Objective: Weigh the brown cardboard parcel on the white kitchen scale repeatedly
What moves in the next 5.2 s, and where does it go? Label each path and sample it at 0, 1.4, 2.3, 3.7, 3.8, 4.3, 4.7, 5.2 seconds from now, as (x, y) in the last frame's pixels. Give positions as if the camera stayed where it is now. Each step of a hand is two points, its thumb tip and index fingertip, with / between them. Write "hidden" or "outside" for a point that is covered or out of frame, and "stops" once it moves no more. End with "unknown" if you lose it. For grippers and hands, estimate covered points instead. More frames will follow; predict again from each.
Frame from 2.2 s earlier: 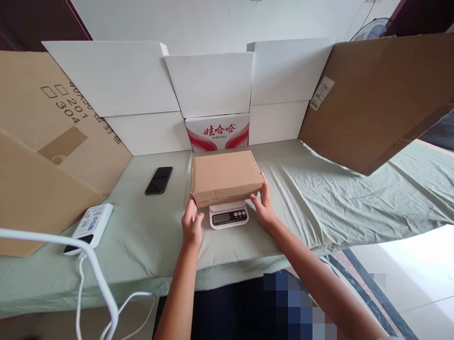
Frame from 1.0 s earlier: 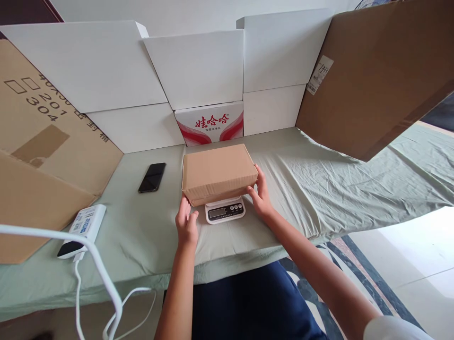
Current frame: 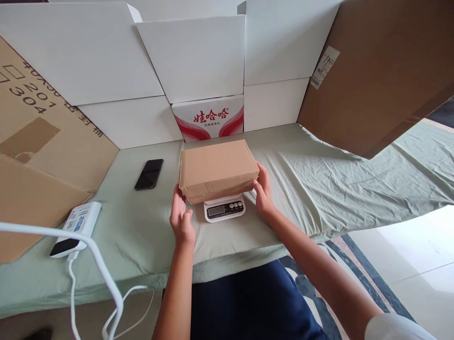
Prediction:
brown cardboard parcel: (218, 170) (213, 146) (213, 149) (217, 169) stops
left hand: (191, 210)/(177, 187) (197, 170)/(192, 156) (193, 172)/(185, 156) (196, 210)/(185, 187) (196, 210)/(185, 187) (194, 210)/(183, 187) (188, 212)/(173, 187) (193, 212)/(182, 190)
right hand: (253, 180)/(254, 164) (240, 154)/(241, 139) (239, 155)/(240, 143) (249, 190)/(253, 165) (250, 189)/(253, 166) (250, 190)/(254, 166) (260, 183)/(265, 162) (256, 185)/(258, 163)

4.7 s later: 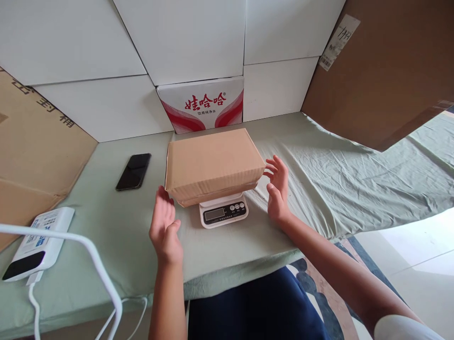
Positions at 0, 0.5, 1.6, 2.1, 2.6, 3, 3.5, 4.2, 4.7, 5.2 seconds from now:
brown cardboard parcel: (214, 166) (214, 166) (210, 141) (210, 141) (210, 141) (211, 141) (212, 134) (219, 166) stops
left hand: (180, 219)/(159, 189) (186, 217)/(173, 191) (187, 167)/(184, 156) (162, 162)/(155, 153) (172, 162)/(168, 152) (186, 166)/(183, 153) (186, 167)/(180, 152) (187, 210)/(179, 189) (182, 210)/(174, 187) (185, 206)/(179, 187)
right hand: (268, 183)/(273, 157) (263, 185)/(265, 158) (241, 142)/(242, 134) (264, 139)/(267, 131) (251, 143)/(247, 137) (242, 147)/(240, 136) (243, 147)/(245, 129) (258, 186)/(260, 162) (263, 183)/(267, 160) (269, 176)/(266, 161)

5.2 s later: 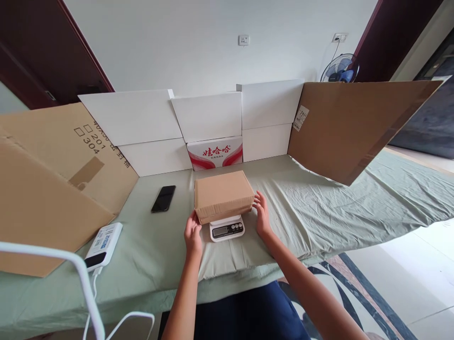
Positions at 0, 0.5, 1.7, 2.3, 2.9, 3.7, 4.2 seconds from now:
brown cardboard parcel: (223, 195) (223, 196) (224, 196) (219, 176) (219, 179) (219, 177) (223, 188)
left hand: (200, 224)/(196, 210) (196, 221)/(197, 214) (199, 221)/(199, 210) (199, 192)/(198, 189) (193, 193)/(193, 189) (200, 195)/(200, 187) (200, 215)/(195, 202)
right hand: (257, 203)/(256, 193) (256, 202)/(253, 194) (249, 209)/(248, 195) unknown

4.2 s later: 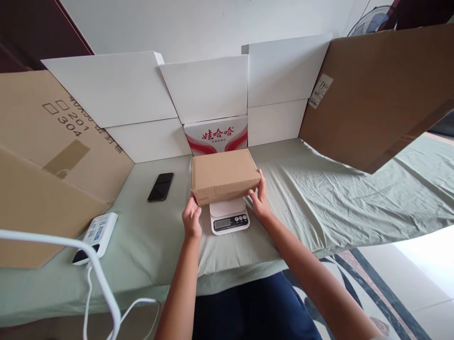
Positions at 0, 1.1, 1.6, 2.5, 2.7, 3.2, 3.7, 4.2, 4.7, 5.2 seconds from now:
brown cardboard parcel: (225, 176) (225, 185) (225, 185) (225, 185) (225, 184) (218, 159) (220, 165) stops
left hand: (199, 206)/(194, 191) (196, 216)/(190, 200) (195, 215)/(189, 199) (196, 214)/(190, 199) (199, 216)/(195, 200) (199, 181)/(196, 172) (184, 181)/(182, 172) (195, 182)/(196, 173) (200, 185)/(201, 173) (201, 186)/(203, 174)
right hand: (250, 190)/(257, 170) (265, 193)/(270, 175) (267, 189)/(265, 177) (266, 191)/(262, 178) (265, 191)/(255, 179) (247, 163)/(245, 152) unknown

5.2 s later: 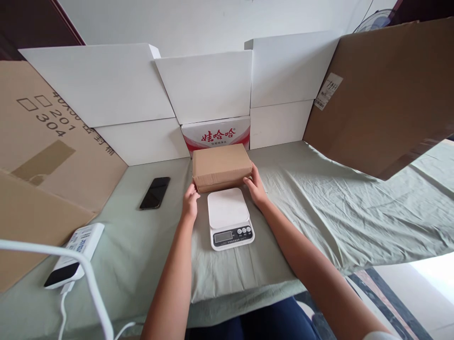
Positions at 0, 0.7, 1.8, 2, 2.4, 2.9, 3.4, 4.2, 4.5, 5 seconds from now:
brown cardboard parcel: (222, 167) (230, 188) (227, 192) (227, 192) (227, 192) (226, 191) (226, 191) (227, 192) (227, 187) (221, 169)
left hand: (200, 194)/(201, 179) (202, 232)/(201, 209) (184, 231)/(172, 204) (185, 229)/(175, 204) (189, 229)/(181, 203) (194, 229)/(189, 204) (195, 228)/(193, 206) (196, 228)/(197, 208) (196, 220)/(195, 201) (203, 192)/(200, 179)
right hand: (244, 178)/(247, 161) (263, 206)/(266, 183) (280, 193)/(278, 180) (278, 193)/(274, 181) (276, 195)/(269, 183) (275, 196)/(266, 185) unknown

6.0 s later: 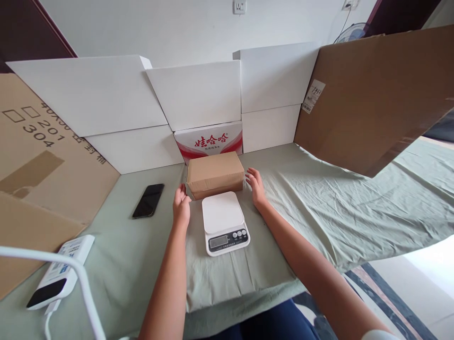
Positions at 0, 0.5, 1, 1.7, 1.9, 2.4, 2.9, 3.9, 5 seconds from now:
brown cardboard parcel: (216, 174) (216, 175) (216, 175) (218, 174) (219, 173) (218, 173) (215, 173) (222, 197) (221, 198)
left hand: (190, 198)/(184, 182) (193, 197)/(189, 182) (196, 197)/(195, 184) (199, 199)/(200, 185) (200, 199)/(200, 184) (200, 200)/(200, 183) (193, 207)/(186, 190) (196, 236)/(190, 211) (197, 238)/(189, 213)
right hand: (250, 175)/(248, 169) (247, 176)/(244, 171) (244, 177)/(240, 171) (242, 178)/(240, 167) (243, 177)/(242, 167) (242, 178)/(242, 168) (245, 191)/(246, 172) (256, 212)/(256, 194) (253, 212)/(258, 189)

